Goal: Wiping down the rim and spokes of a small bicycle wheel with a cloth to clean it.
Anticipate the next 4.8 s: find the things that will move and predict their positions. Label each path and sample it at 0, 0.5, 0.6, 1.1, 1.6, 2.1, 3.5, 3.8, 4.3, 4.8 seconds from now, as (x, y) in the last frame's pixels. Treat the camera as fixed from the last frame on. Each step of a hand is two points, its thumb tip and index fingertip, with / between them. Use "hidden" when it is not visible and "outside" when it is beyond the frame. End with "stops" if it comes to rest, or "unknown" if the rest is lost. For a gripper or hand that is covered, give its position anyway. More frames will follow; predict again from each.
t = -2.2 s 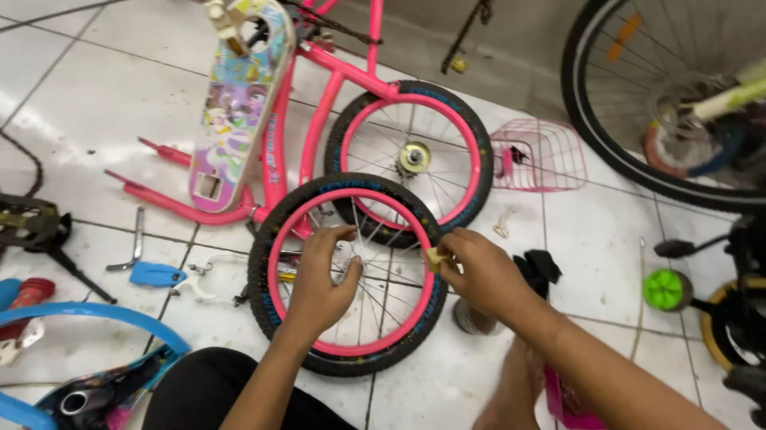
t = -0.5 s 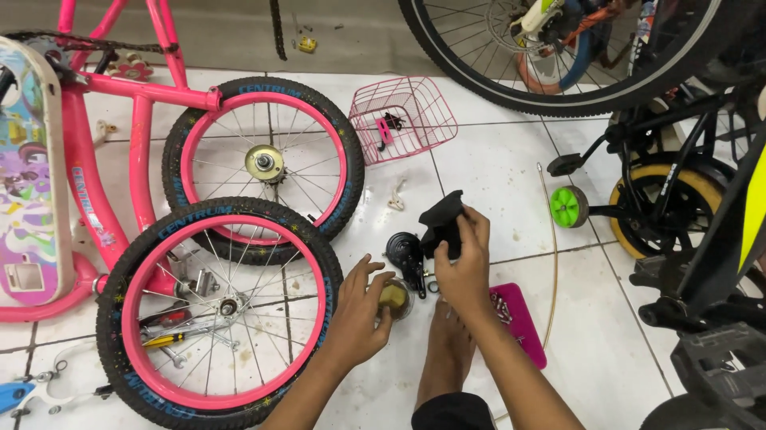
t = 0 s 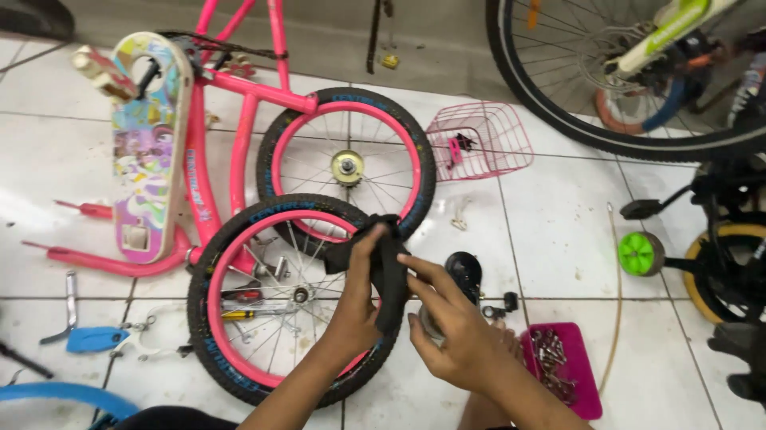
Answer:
small pink-rimmed bicycle wheel: (294, 301) (294, 301) (294, 301) (294, 301) (285, 292) (288, 294) (286, 296) (282, 292) stops
black cloth: (378, 263) (314, 275) (320, 281) (315, 233) (267, 213) (308, 228) (316, 223) (220, 236) (218, 241) (297, 220)
left hand: (393, 295)/(384, 228) (322, 284)/(334, 271) (328, 294)/(329, 283) (188, 259)/(182, 225) (217, 235)/(222, 236) (220, 236)/(223, 236) (221, 237)/(223, 237) (204, 225)/(224, 244) (204, 223)/(225, 248) (198, 224)/(219, 253)
right hand: (414, 321)/(401, 278) (377, 331)/(382, 265) (348, 313)/(363, 247) (322, 269)/(353, 228) (260, 246)/(267, 233) (326, 239)/(327, 227) (330, 233)/(329, 224) (229, 251)/(223, 240) (218, 256)/(213, 245) (319, 222)/(318, 211)

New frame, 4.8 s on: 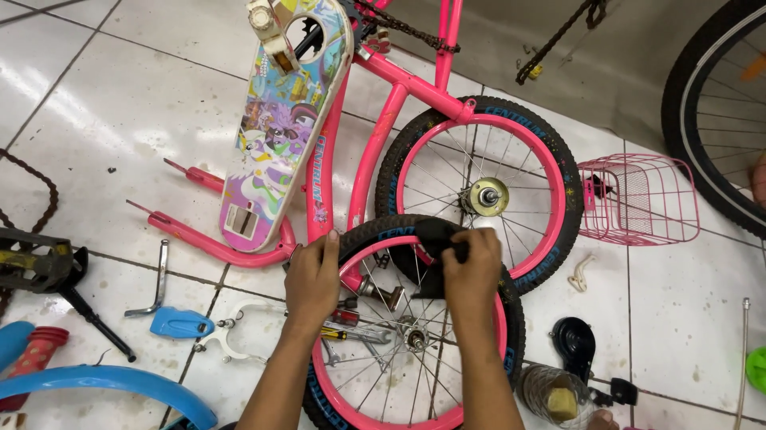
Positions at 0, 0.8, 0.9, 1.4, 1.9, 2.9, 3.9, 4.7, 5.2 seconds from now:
black cloth: (436, 251) (360, 266) (394, 261) (336, 267) (465, 285) (464, 298) (465, 303) (415, 256) (422, 264)
left hand: (334, 233)/(341, 266) (325, 230)/(342, 262) (326, 230)/(341, 262) (312, 224)/(344, 243) (348, 249)/(344, 245) (353, 247)/(346, 242) (366, 250)/(350, 241) (353, 241)/(346, 242) (334, 234)/(348, 256)
right hand: (449, 253)/(454, 243) (371, 266)/(369, 254) (407, 251)/(412, 243) (346, 281)/(333, 266) (481, 282)/(484, 273) (483, 291)/(485, 285) (487, 303)/(487, 295) (417, 252)/(418, 245) (438, 251)/(443, 246)

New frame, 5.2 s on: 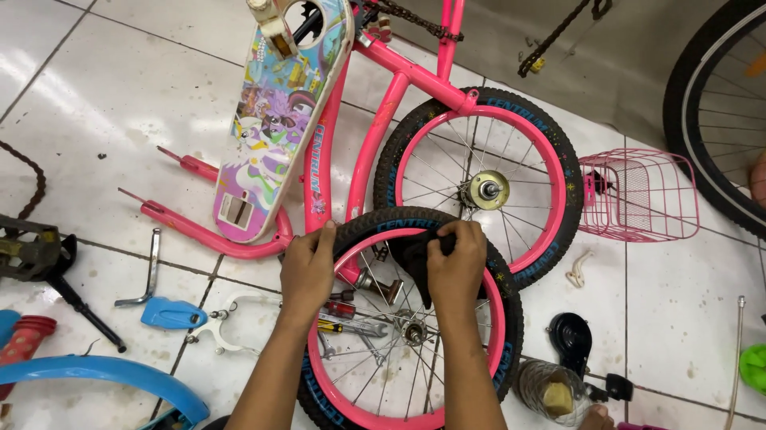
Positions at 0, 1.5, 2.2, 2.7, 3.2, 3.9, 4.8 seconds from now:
black cloth: (419, 257) (353, 270) (340, 269) (362, 256) (393, 267) (340, 275) (343, 263)
left hand: (330, 225)/(343, 248) (316, 224)/(340, 235) stops
right hand: (435, 244)/(441, 239) (368, 253)/(372, 247) (329, 282)/(331, 272) (363, 253)/(365, 248) (414, 245)/(419, 238) (337, 287)/(335, 276) (334, 272)/(333, 260)

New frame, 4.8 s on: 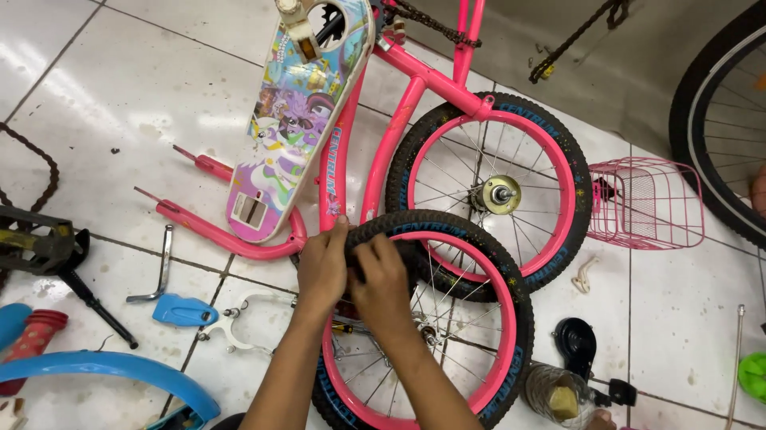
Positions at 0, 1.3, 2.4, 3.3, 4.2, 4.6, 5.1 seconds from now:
black cloth: (357, 260) (368, 257) (396, 258) (465, 292) (396, 251) (382, 266) (398, 283)
left hand: (344, 218)/(355, 233) (335, 218)/(356, 230) (333, 215)/(358, 226) (360, 235)/(354, 231) (353, 236)/(356, 227) (355, 239)/(356, 228) (343, 257)/(339, 235)
right hand: (348, 269)/(347, 257) (358, 262)/(361, 257) (419, 237)/(424, 235) (494, 288)/(500, 275) (367, 258)/(371, 236) (395, 241)/(404, 224) (407, 270)/(405, 253)

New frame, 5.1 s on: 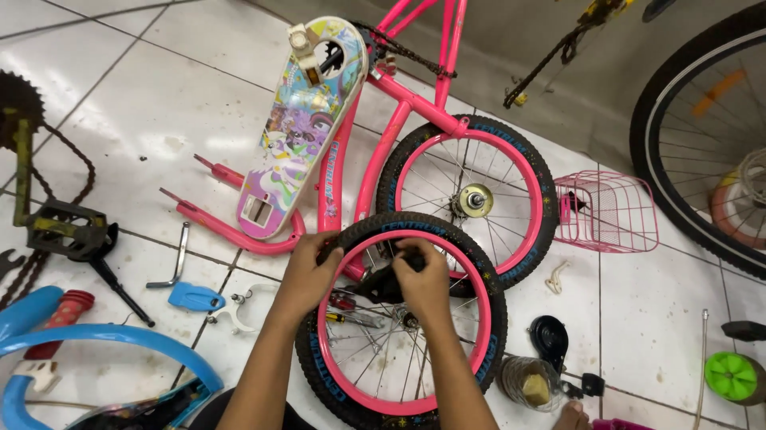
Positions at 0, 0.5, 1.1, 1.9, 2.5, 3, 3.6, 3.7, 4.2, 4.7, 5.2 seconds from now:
small pink-rimmed bicycle wheel: (402, 320) (405, 322) (397, 315) (395, 309) (402, 299) (405, 292) stops
black cloth: (389, 277) (398, 307) (403, 299) (416, 304) (420, 308) (428, 293) (380, 235) (393, 234) (381, 251) (369, 255) (362, 263)
left hand: (340, 252)/(337, 234) (327, 297)/(307, 281) (311, 261)/(305, 250) (305, 257)/(320, 275) (321, 243)/(316, 274) (330, 242)/(328, 255) (322, 238)/(330, 253) (322, 239)/(330, 254) (322, 239)/(329, 259) (319, 239)/(333, 257) (319, 238)/(336, 250)
right hand: (397, 265)/(395, 251) (390, 294)/(417, 280) (424, 273)/(422, 275) (447, 278)/(437, 277) (451, 281)/(442, 281) (462, 260)/(469, 262) (351, 250)/(351, 236) (384, 231)/(386, 217) (386, 229)/(388, 218) (365, 240)/(367, 229) (356, 244)/(354, 234)

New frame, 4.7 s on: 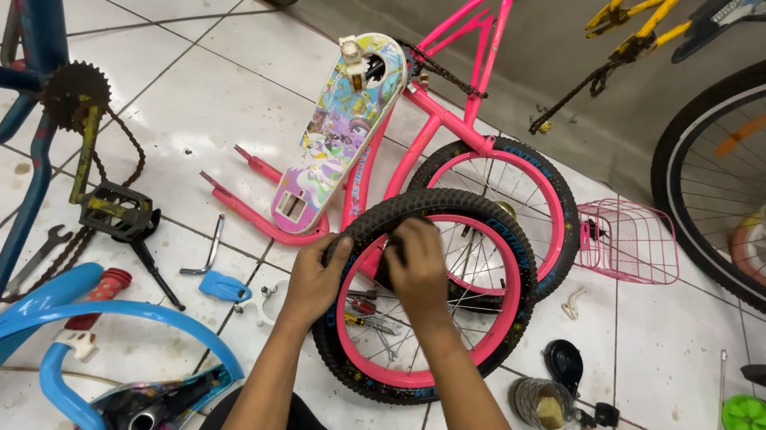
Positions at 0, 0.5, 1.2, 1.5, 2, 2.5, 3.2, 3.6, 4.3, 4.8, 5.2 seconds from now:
black cloth: (393, 256) (386, 262) (388, 258) (395, 248) (431, 273) (418, 274) (440, 270) (448, 283) (474, 261) (412, 242) (418, 232)
left hand: (348, 237)/(358, 255) (347, 235)/(361, 249) (347, 235)/(360, 248) (349, 237)/(362, 250) (356, 237)/(366, 250) (360, 322)/(341, 267) (355, 287)/(341, 267) (348, 241)/(336, 237) (362, 251)/(348, 266) (354, 248)/(352, 266) (353, 246)/(353, 263)
right hand: (390, 241)/(393, 230) (382, 244)/(381, 234) (394, 246)/(396, 235) (359, 263)/(359, 248) (439, 265)/(429, 254) (424, 250)/(425, 249) (465, 240)/(458, 242) (463, 261)/(460, 259) (494, 239)/(507, 238) (378, 255)/(383, 235) (381, 258)/(382, 242)

